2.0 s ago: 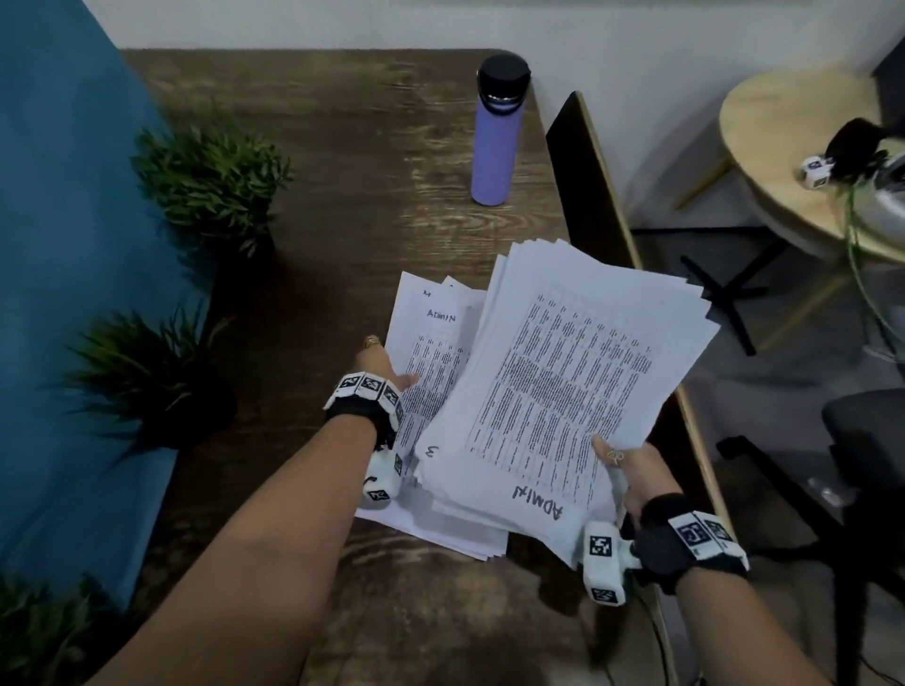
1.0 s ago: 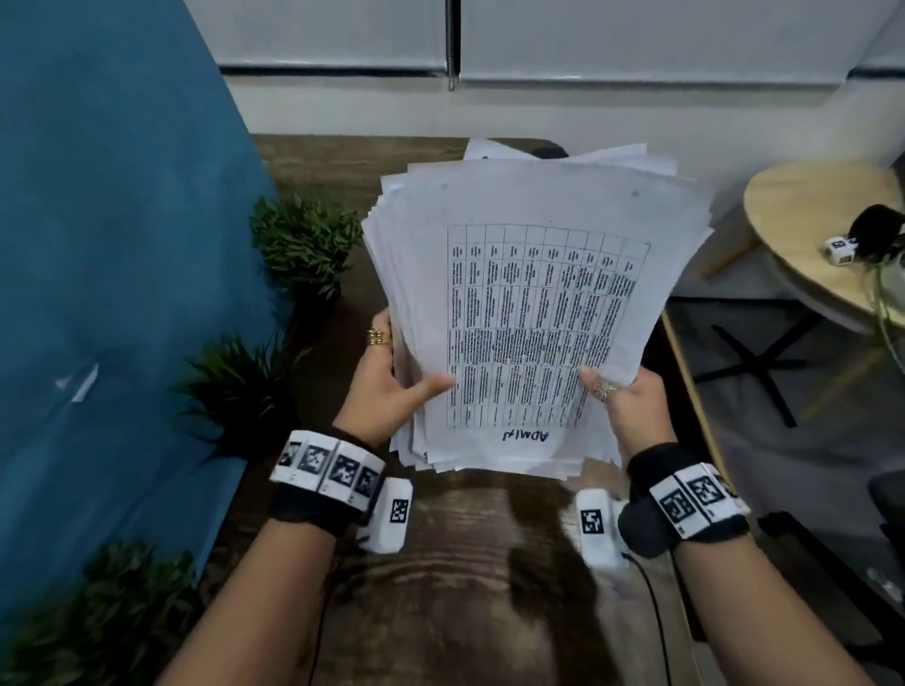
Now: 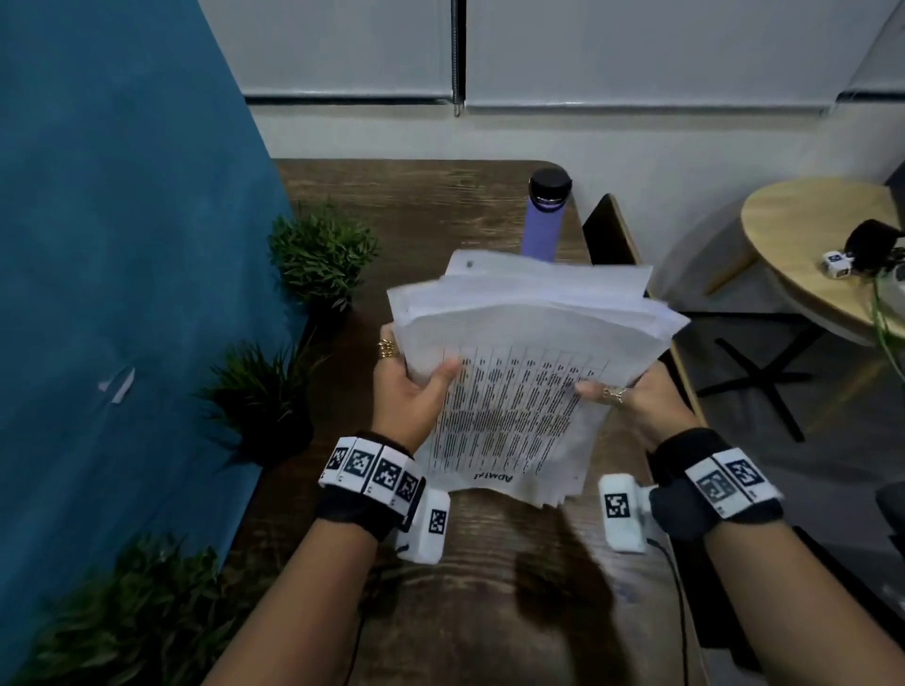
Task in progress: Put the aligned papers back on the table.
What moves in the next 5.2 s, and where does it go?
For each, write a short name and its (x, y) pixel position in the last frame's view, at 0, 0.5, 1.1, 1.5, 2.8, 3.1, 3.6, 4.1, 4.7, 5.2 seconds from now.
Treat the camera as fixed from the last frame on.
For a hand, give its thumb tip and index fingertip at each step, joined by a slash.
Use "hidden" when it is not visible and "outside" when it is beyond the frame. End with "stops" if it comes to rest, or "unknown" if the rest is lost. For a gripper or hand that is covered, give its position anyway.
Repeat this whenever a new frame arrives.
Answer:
stack of printed white papers: (520, 379) (516, 391) (510, 388) (514, 391) (510, 386) (511, 387) (501, 391) (512, 354) (500, 379) (513, 364)
left hand: (449, 353)/(427, 331) (455, 377)/(445, 366) (433, 388)/(446, 386) (442, 392)/(425, 371) (420, 289)/(406, 306) (391, 294)/(400, 289) (420, 385)/(396, 368) (417, 397)/(409, 382) (432, 413)/(418, 398) (425, 362)/(415, 350)
right hand: (575, 390)/(576, 351) (557, 384)/(566, 344) (610, 325)/(644, 299) (612, 291)/(638, 307) (546, 405)/(561, 354) (542, 397)/(558, 359) (543, 395)/(554, 369) (557, 381)/(563, 361) (539, 419)/(550, 390) (541, 387)/(557, 359)

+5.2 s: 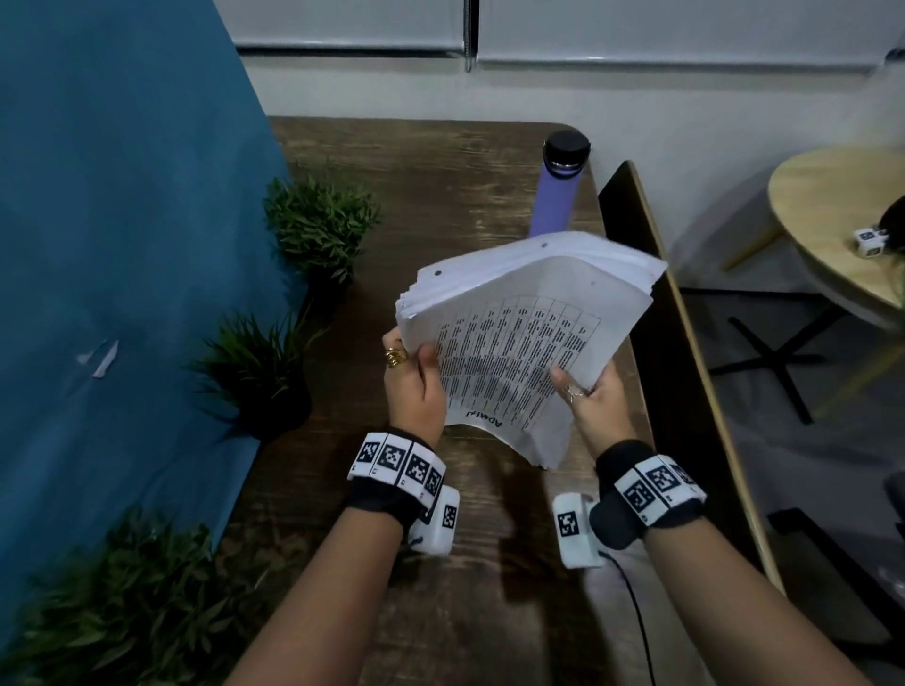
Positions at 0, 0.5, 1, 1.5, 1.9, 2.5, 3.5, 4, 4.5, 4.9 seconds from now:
stack of printed white papers: (520, 344) (518, 356) (475, 326) (487, 355) (479, 385) (493, 395) (500, 396) (508, 402) (511, 397) (518, 383)
left hand: (426, 340)/(416, 327) (511, 322)/(416, 243) (417, 247)/(419, 255) (333, 315)/(344, 325) (359, 377)/(347, 361) (354, 358)/(354, 343) (385, 381)/(370, 366) (406, 394)/(391, 394) (411, 422)/(403, 416) (414, 433)/(391, 420)
right hand: (549, 369)/(567, 339) (543, 388)/(545, 367) (555, 367)/(588, 377) (575, 377)/(594, 357) (563, 391)/(580, 371) (579, 406)/(584, 382) (590, 415)/(588, 386) (586, 424)/(594, 388) (583, 435)/(595, 413) (592, 431)/(598, 414)

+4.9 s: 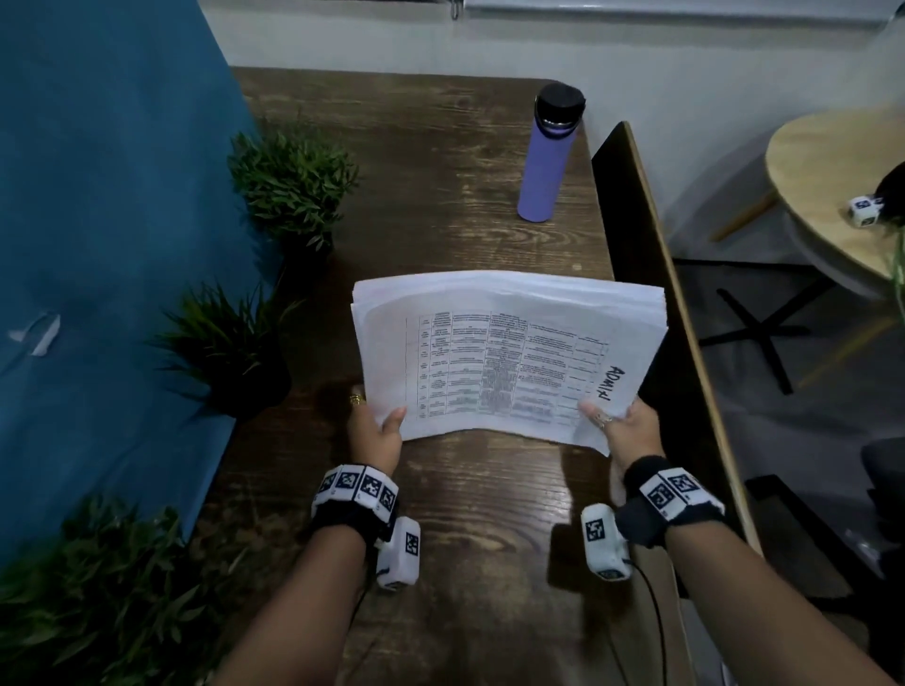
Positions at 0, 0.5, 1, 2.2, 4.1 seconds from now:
stack of printed white papers: (505, 358) (512, 343) (482, 311) (479, 326) (420, 346)
left hand: (397, 410)/(374, 396) (391, 383)/(383, 356) (388, 261)/(420, 223) (383, 320)/(371, 306) (353, 377)/(342, 370)
right hand: (581, 406)/(587, 389) (570, 402)/(573, 387) (532, 350)/(625, 298) (536, 343)/(556, 306) (452, 383)/(491, 377)

